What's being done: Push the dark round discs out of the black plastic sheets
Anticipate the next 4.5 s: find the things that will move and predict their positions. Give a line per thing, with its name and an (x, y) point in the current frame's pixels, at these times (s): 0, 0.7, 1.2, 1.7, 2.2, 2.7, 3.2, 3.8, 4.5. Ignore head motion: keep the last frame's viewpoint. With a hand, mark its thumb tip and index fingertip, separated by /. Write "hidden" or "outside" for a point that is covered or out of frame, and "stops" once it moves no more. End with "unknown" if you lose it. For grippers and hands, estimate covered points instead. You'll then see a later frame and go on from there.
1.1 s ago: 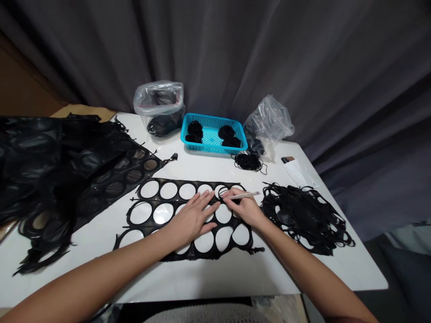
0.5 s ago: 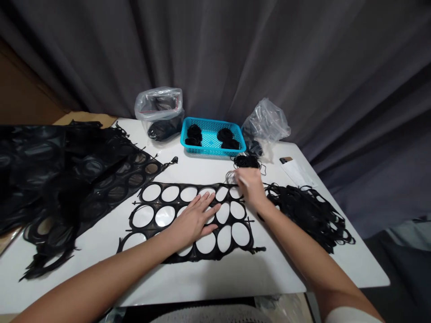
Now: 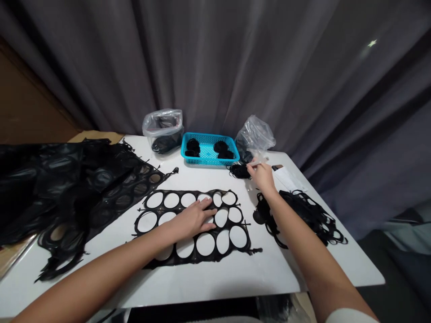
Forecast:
white pen-shaped craft knife: (259, 164) (249, 184) (237, 193) (220, 197) (214, 208) (222, 204) (221, 222) (224, 230) (235, 208)
bunch of thin black rings: (246, 170) (226, 196) (219, 198) (214, 195) (208, 193) (212, 206) (212, 219) (210, 218) (214, 216)
left hand: (215, 226)/(218, 213) (216, 202)/(217, 178) (206, 206)/(209, 198) (198, 225)/(203, 209) (198, 230)/(203, 213) (198, 247)/(202, 228) (198, 253)/(205, 232) (197, 254)/(206, 233) (199, 273)/(205, 254)
right hand: (248, 166)/(249, 169) (232, 192)/(240, 194) (228, 195)/(233, 198) (206, 204)/(206, 207) (212, 198)/(209, 202) (209, 212)/(214, 216) (206, 227)/(211, 234) (207, 231)/(210, 238) (218, 217)/(227, 220)

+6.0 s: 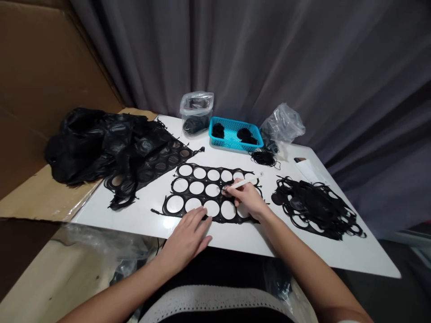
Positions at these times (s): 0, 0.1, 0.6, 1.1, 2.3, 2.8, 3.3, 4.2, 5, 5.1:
white pen-shaped craft knife: (241, 183) (234, 193) (227, 211) (243, 181) (227, 180) (234, 157) (225, 173) (216, 154) (210, 171) (209, 175)
bunch of thin black rings: (227, 190) (219, 201) (215, 208) (231, 179) (218, 175) (220, 166) (214, 172) (206, 164) (199, 171) (199, 171)
left hand: (210, 235)/(215, 219) (208, 237)/(211, 221) (207, 237)/(211, 220) (206, 236)/(210, 222) (208, 214)/(211, 201) (211, 200)/(212, 185) (211, 199)/(212, 185) (197, 196)/(195, 182) stops
right hand: (227, 188)/(234, 192) (217, 201)/(224, 203) (212, 215)/(217, 221) (233, 183)/(233, 189) (224, 179)/(222, 183) (219, 164)/(225, 167) (213, 178)/(217, 183) (200, 162)/(207, 163) (198, 178)/(202, 181) (198, 178)/(201, 182)

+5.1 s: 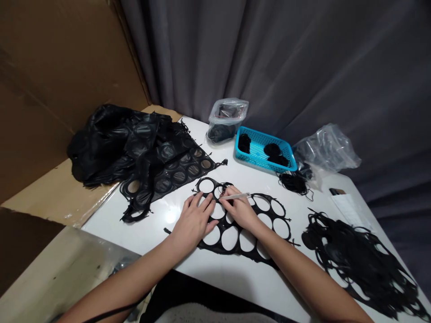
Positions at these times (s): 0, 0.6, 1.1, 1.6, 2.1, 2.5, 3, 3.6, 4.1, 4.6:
white pen-shaped craft knife: (235, 196) (259, 160) (255, 163) (234, 167) (230, 170) (218, 187) (211, 199) (263, 186) (254, 187) (231, 198)
black sheet with open round holes: (236, 222) (237, 215) (236, 214) (225, 217) (226, 213) (232, 213) (232, 213) (235, 215) (237, 212) (236, 209)
bunch of thin black rings: (224, 188) (241, 170) (237, 169) (218, 177) (213, 177) (204, 183) (203, 185) (249, 185) (239, 189) (223, 193)
left hand: (216, 220)/(216, 202) (217, 219)/(216, 203) (216, 232)/(218, 204) (200, 202)/(204, 190) (201, 211)/(203, 197) (203, 213)/(203, 196) (204, 212)/(203, 198) (208, 177)/(207, 177) (206, 210)/(211, 200) (209, 233)/(215, 216)
right hand: (222, 197)/(225, 203) (241, 164)/(244, 166) (237, 166)/(239, 166) (215, 172)/(221, 173) (212, 175)/(219, 178) (204, 192)/(209, 197) (204, 194)/(204, 199) (254, 179)/(256, 177) (238, 187)/(246, 189) (216, 203)/(220, 209)

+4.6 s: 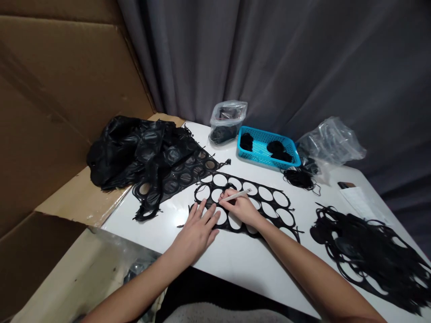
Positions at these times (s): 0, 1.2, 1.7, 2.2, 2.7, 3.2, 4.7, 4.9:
white pen-shaped craft knife: (236, 195) (216, 188) (215, 194) (250, 161) (275, 184) (276, 199) (222, 207) (219, 216)
black sheet with open round holes: (241, 206) (241, 206) (241, 206) (236, 207) (250, 211) (245, 210) (245, 213) (245, 213)
bunch of thin black rings: (228, 190) (208, 189) (208, 189) (238, 160) (243, 195) (250, 200) (208, 205) (206, 209)
left hand: (216, 229)/(221, 213) (207, 225)/(206, 209) (207, 226)/(207, 209) (204, 222)/(206, 210) (248, 203)/(250, 187) (224, 213)/(227, 209) (203, 250)/(207, 234) (203, 251)/(206, 235)
right hand: (222, 200)/(225, 205) (203, 198)/(208, 200) (203, 201)/(206, 206) (235, 159)/(239, 166) (251, 196)/(259, 197) (255, 203)/(261, 205) (207, 217)/(214, 221) (205, 224)/(210, 229)

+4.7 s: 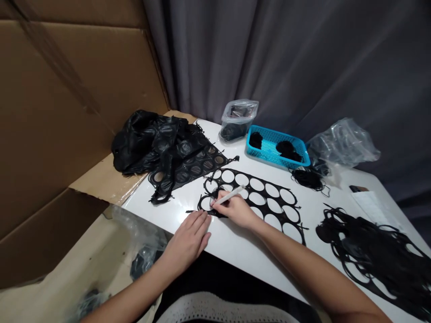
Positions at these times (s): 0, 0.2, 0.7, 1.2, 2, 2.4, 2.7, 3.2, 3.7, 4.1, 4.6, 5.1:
white pen-shaped craft knife: (229, 196) (225, 203) (222, 219) (309, 176) (290, 230) (304, 194) (302, 146) (300, 124) (299, 130) (277, 185) (347, 207) outside
black sheet with open round holes: (251, 204) (251, 204) (251, 204) (252, 200) (258, 196) (258, 196) (251, 195) (247, 197) (245, 197) (263, 198) outside outside
bunch of thin black rings: (215, 195) (213, 198) (210, 201) (282, 172) (252, 244) (263, 201) (268, 161) (285, 144) (289, 152) stops
left hand: (209, 233)/(213, 219) (209, 234)/(212, 220) (208, 233)/(213, 220) (206, 217)/(211, 210) (266, 259)/(281, 214) (270, 196)/(269, 181) (241, 182)/(245, 171) (227, 192)/(231, 184) (228, 187)/(230, 187) (253, 179)/(248, 180) (189, 148)/(190, 143) (196, 138)/(194, 134)
right hand: (214, 203)/(221, 208) (212, 210)/(217, 214) (208, 218)/(212, 223) (280, 171)/(289, 179) (287, 260)/(274, 247) (284, 201)/(287, 203) (279, 154)/(285, 157) (277, 132)/(286, 132) (294, 134)/(292, 133) (268, 193)/(271, 193) unknown

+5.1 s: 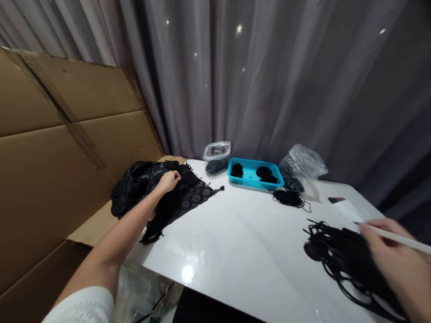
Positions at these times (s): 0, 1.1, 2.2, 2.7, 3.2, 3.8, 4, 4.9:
white pen-shaped craft knife: (399, 238) outside hidden hidden (393, 251) (312, 225) (312, 228) (313, 206)
black sheet filled with dark discs: (189, 195) (258, 287) (245, 229) (245, 229) (246, 226) (239, 228) stops
dark round disc: hidden hidden (287, 233) (287, 233) (289, 231) (287, 229) (289, 227) (306, 212)
left hand: (186, 178)/(184, 174) (204, 248)/(197, 241) unknown
right hand: (351, 222)/(351, 225) (354, 246)/(399, 272) unknown

